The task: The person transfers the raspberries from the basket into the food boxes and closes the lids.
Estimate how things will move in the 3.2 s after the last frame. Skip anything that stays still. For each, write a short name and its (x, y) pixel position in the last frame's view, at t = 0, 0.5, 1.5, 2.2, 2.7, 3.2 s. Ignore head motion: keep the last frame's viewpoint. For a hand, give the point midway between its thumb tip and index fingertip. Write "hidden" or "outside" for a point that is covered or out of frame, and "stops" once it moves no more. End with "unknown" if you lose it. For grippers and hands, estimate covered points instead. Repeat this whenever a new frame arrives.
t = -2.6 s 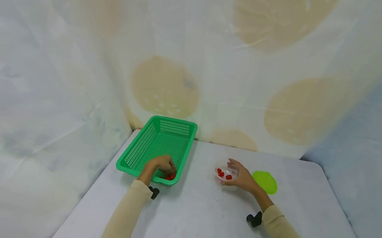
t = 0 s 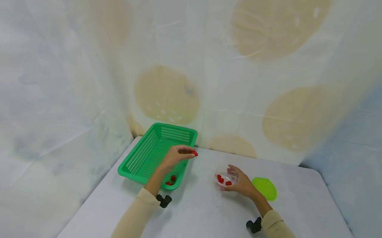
red raspberry: (195, 153) (211, 157) (220, 169) (222, 170) (221, 173) (223, 180)
left hand: (195, 153) (212, 156) (221, 169) (223, 171) (224, 171) (212, 148)

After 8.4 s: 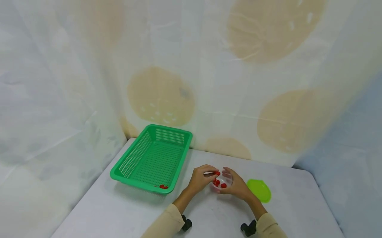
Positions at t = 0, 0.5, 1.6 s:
red raspberry: (218, 173) (218, 174) (219, 184)
left hand: (218, 173) (218, 173) (179, 158)

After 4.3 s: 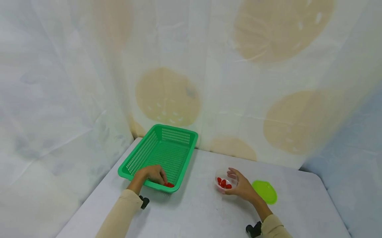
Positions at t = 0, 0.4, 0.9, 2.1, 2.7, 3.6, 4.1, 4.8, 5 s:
red raspberry: (167, 184) (168, 180) (178, 164) (222, 170) (224, 175) (219, 179) stops
left hand: (165, 184) (168, 181) (179, 164) (222, 170) (224, 175) (200, 152) (177, 164) (173, 182) (172, 183)

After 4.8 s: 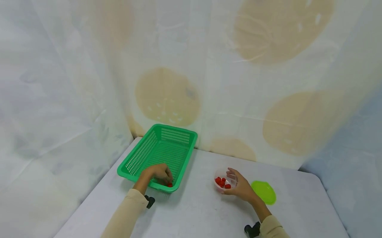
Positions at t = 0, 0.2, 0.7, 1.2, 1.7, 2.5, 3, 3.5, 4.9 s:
red raspberry: (170, 184) (171, 183) (169, 180) (174, 166) (186, 155) (213, 168) (221, 174) (223, 175) (228, 183)
left hand: (172, 182) (171, 183) (170, 181) (176, 165) (188, 156) (215, 169) (223, 174) (225, 175) (183, 152)

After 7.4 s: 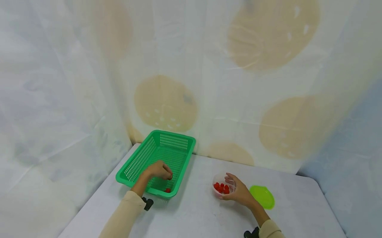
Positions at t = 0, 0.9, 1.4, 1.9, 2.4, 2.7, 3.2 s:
red raspberry: (170, 178) (195, 160) (207, 163) (215, 174) (218, 181) (219, 181) (217, 185)
left hand: (173, 176) (195, 160) (208, 164) (217, 174) (219, 181) (220, 181) (219, 176)

